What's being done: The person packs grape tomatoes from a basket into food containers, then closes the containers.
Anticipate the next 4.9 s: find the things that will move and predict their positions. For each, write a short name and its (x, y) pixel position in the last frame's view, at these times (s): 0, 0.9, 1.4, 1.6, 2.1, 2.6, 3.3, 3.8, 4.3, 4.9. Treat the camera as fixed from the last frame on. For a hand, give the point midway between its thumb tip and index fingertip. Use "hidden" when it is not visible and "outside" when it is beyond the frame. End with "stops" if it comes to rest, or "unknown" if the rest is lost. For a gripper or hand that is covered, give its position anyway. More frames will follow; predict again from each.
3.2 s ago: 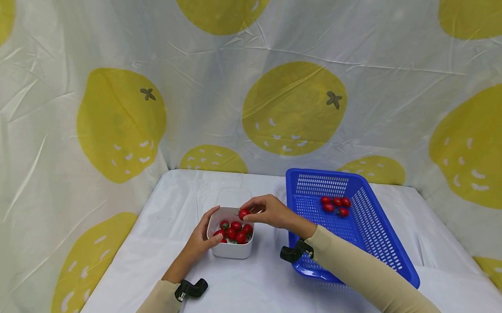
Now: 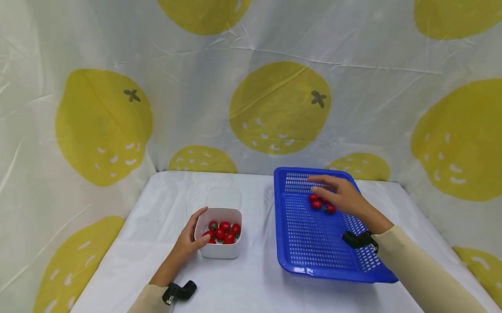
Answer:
right hand: (317, 185) (362, 180) (379, 186) (379, 190) (372, 198) (370, 200) stops

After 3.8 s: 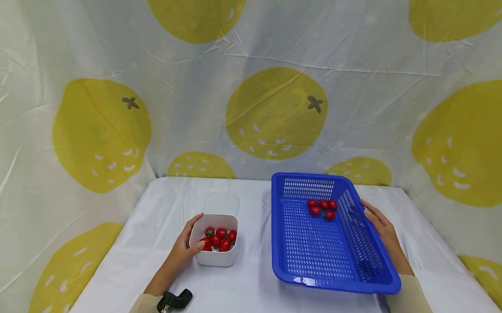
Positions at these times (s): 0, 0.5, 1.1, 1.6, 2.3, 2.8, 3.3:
left hand: (206, 230) (207, 230) (206, 230) (206, 230) (206, 211) (234, 179) (280, 160)

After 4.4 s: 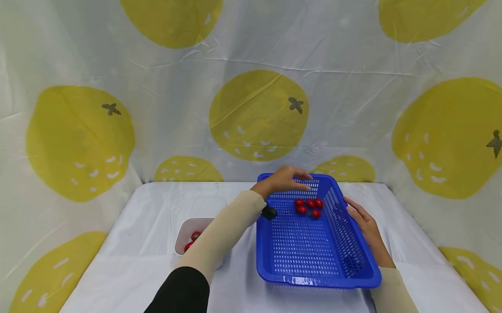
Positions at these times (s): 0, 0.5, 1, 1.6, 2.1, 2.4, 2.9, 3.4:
red grape tomato: (301, 210) (301, 210) (301, 210) (302, 210) (303, 214) (307, 217) (309, 220) (307, 210)
left hand: (317, 185) (320, 198) (311, 204) (308, 209) (310, 213) (314, 220) (318, 225) (315, 215)

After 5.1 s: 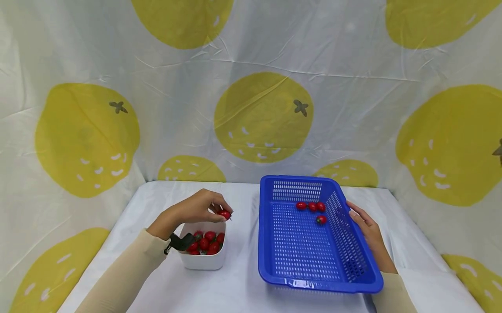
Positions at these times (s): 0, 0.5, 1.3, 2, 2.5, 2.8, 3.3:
red grape tomato: (225, 215) (212, 222) (211, 238) (211, 238) (211, 238) (211, 238) hidden
left hand: (233, 219) (220, 227) (221, 227) (234, 216) (262, 199) (280, 194) (304, 193)

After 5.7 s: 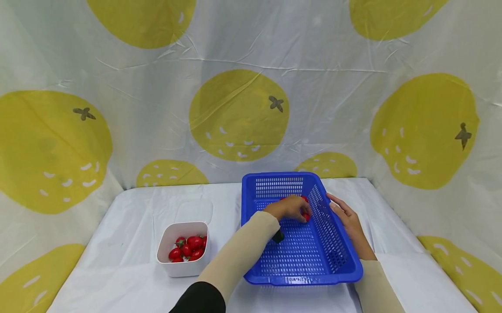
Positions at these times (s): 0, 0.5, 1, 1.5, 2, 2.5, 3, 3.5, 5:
red grape tomato: (306, 217) (305, 218) (305, 212) (297, 206) (269, 204) (232, 206) (200, 212) (180, 223) (183, 235)
left hand: (315, 220) (314, 224) (313, 218) (306, 212) (278, 211) (241, 212) (208, 218) (188, 228) (190, 232)

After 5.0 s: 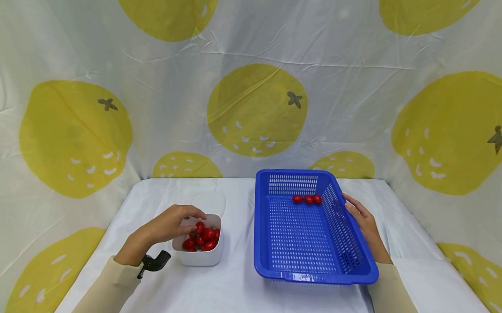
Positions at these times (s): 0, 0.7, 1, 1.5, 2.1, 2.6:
left hand: (205, 224) (221, 211) (236, 200) (269, 182) (298, 177) (308, 180)

